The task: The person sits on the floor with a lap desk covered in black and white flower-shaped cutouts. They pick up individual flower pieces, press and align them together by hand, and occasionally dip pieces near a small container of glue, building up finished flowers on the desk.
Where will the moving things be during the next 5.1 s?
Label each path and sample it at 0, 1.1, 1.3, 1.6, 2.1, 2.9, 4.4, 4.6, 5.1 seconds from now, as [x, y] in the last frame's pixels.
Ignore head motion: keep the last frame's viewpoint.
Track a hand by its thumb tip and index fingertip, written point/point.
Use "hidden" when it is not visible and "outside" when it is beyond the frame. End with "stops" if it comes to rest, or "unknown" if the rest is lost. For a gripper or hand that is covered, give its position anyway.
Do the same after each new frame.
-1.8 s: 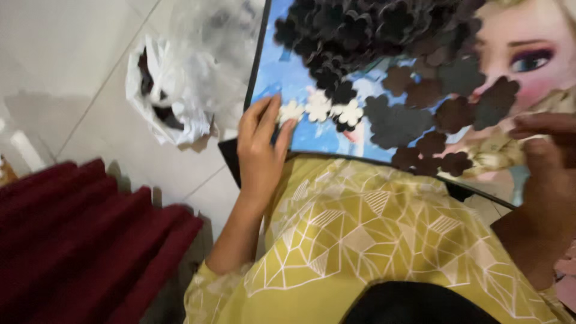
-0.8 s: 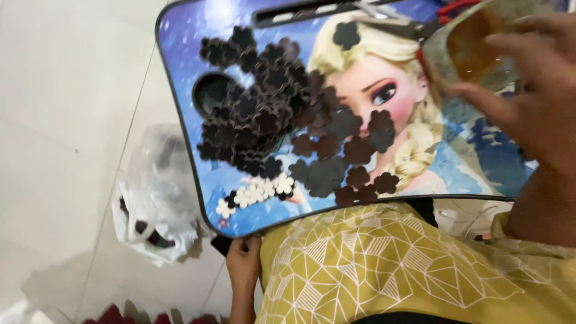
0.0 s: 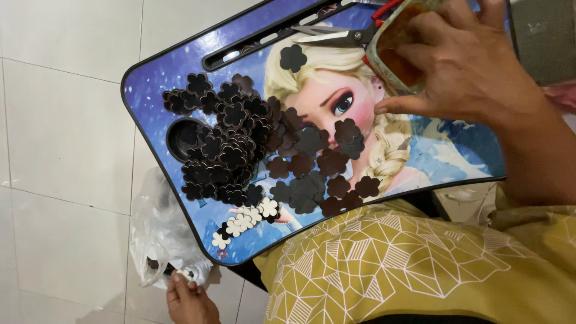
small white-and-black flower cutout: [189, 275] [313, 175] [325, 178] [329, 180] [331, 178] [387, 161] [376, 159] [375, 160] [362, 175]
left hand: [176, 276]/[178, 271] [299, 183]/[290, 154] [312, 187]/[303, 157] [314, 189]/[313, 169] [315, 185]/[309, 156] [318, 169]/[317, 160] [335, 191]/[332, 172] [334, 184]/[331, 176] [318, 176]/[319, 146]
right hand: [385, 112]/[405, 51] [390, 176]/[385, 153] [366, 187]/[346, 183] [347, 189]/[326, 185] [355, 190]/[337, 190] [396, 165]/[414, 137] [390, 162]/[402, 137] [388, 163]/[400, 137] [366, 172]/[368, 133]

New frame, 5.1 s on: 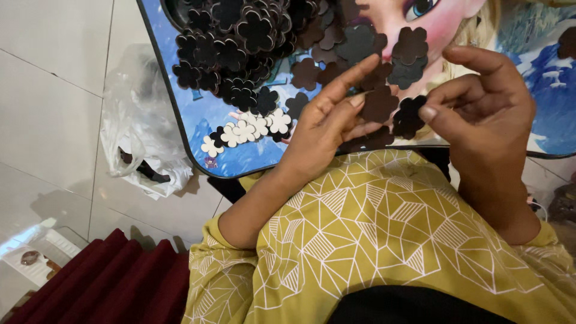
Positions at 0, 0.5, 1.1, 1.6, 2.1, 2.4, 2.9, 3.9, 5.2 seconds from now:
small white-and-black flower cutout: [410, 115] [384, 117] [380, 117] [379, 116] [378, 114] [377, 113] [372, 105] [371, 104] [380, 104]
left hand: [359, 101]/[371, 61] [361, 107]/[369, 62] [357, 106]/[366, 61] [353, 104]/[358, 60] [365, 108]/[355, 56] [371, 115]/[355, 57] [364, 106]/[344, 49] [364, 102]/[329, 46] [370, 108]/[346, 46]
right hand: [427, 111]/[453, 57] [399, 115]/[421, 50] [395, 116]/[418, 48] [393, 114]/[416, 47] [391, 109]/[415, 42] [390, 110]/[414, 43] [406, 106]/[424, 47] [400, 109]/[426, 33] [392, 98]/[424, 28]

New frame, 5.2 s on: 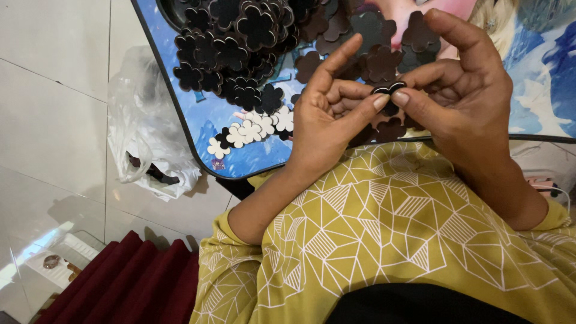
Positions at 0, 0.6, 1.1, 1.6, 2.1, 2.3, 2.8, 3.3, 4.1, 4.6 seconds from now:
small white-and-black flower cutout: [390, 98] [390, 96] [388, 96] [389, 95] [394, 111] [364, 97] hidden hidden hidden hidden
brown flower cutout: [390, 96] [390, 95] [388, 94] [389, 94] [394, 109] [364, 95] hidden hidden hidden hidden
left hand: [380, 102]/[354, 39] [378, 101]/[355, 40] [375, 99]/[348, 41] [375, 100]/[349, 42] [379, 116]/[358, 40] [345, 100]/[313, 33] outside [330, 85]/[337, 61] [311, 99]/[313, 79] [357, 116]/[365, 94]
right hand: [402, 92]/[435, 19] [402, 89]/[434, 19] [418, 78]/[438, 24] [390, 111]/[415, 37] [394, 127]/[433, 29] [397, 134]/[457, 23] [499, 81]/[574, 14] [542, 24]/outside [557, 47]/outside [516, 98]/[575, 49]

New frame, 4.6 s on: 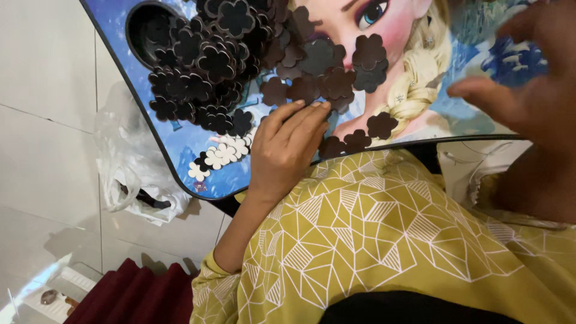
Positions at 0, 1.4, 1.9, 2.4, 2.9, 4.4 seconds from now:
dark brown flower cutout: [382, 125] [377, 157] [345, 200] stops
brown flower cutout: [332, 148] [332, 148] [316, 180] [331, 183] [284, 243] [284, 243]
small white-and-black flower cutout: hidden hidden hidden hidden [243, 196] [300, 219]
left hand: [320, 125]/[322, 105] [267, 175]/[254, 166] [230, 195]/[210, 190] [233, 190]/[214, 181] [241, 199]/[233, 195] [291, 219]/[273, 187]
right hand: [466, 95]/[509, 47] [373, 162]/[385, 140] [324, 172]/[326, 156] [361, 161]/[382, 114] [354, 176]/[360, 155] [320, 228]/[308, 226]

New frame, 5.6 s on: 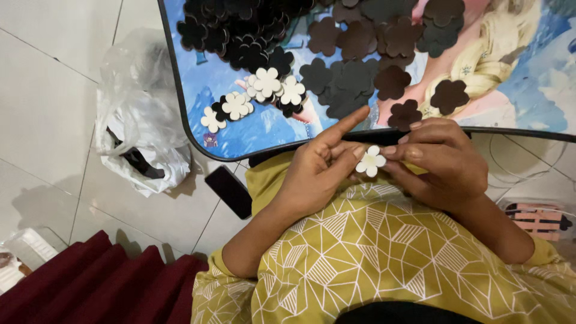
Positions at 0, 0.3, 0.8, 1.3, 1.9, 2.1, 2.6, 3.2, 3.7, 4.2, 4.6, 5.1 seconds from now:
small white-and-black flower cutout: [370, 161] [383, 147] [419, 125] [416, 120] [397, 138] [386, 141] [385, 140] [384, 139] [379, 136] [375, 135] stops
left hand: [361, 152]/[366, 110] [356, 137]/[356, 119] [364, 100]/[356, 75] [344, 86]/[344, 71] [357, 127]/[377, 114] [361, 131]/[381, 120] [357, 127]/[382, 121] [372, 146]/[379, 122] [367, 140]/[375, 120] [366, 139]/[368, 111] stops
right hand: [382, 159]/[409, 143] [403, 149]/[425, 134] [439, 133]/[479, 105] [436, 128]/[476, 96] [422, 137]/[437, 81] [411, 141]/[426, 84] [406, 138]/[422, 79] [402, 136]/[418, 76] [404, 135]/[425, 73] [393, 139]/[414, 81] [407, 133]/[420, 78] [391, 138]/[413, 76]

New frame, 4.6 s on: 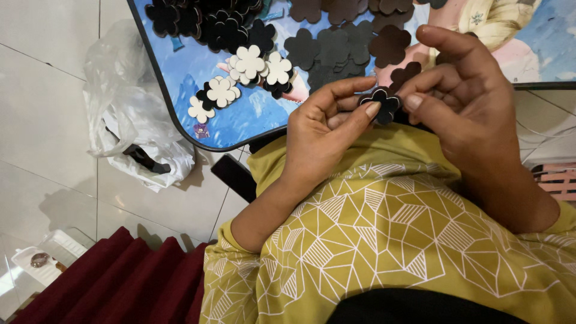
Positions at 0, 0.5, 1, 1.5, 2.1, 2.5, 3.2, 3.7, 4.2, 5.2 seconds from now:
small white-and-black flower cutout: [381, 106] [382, 108] [387, 104] [387, 104] [387, 101] [388, 101] [386, 105] [379, 98] [398, 94] hidden
brown flower cutout: [381, 104] [382, 107] [387, 102] [387, 102] [387, 100] [388, 99] [386, 103] [379, 96] [398, 92] hidden
left hand: [370, 110]/[368, 80] [373, 112]/[370, 82] [380, 120]/[374, 78] [378, 116]/[373, 80] [377, 113]/[375, 81] [374, 111]/[376, 77] [380, 109]/[374, 69] [370, 100]/[360, 66] [385, 100]/[379, 60] [236, 19]/outside
right hand: [417, 100]/[429, 36] [399, 106]/[421, 35] [408, 101]/[436, 32] [406, 102]/[437, 32] [408, 100]/[438, 29] [407, 98]/[438, 30] [405, 103]/[432, 32] [413, 96]/[430, 29] [397, 113]/[426, 27] [495, 46]/[522, 6]

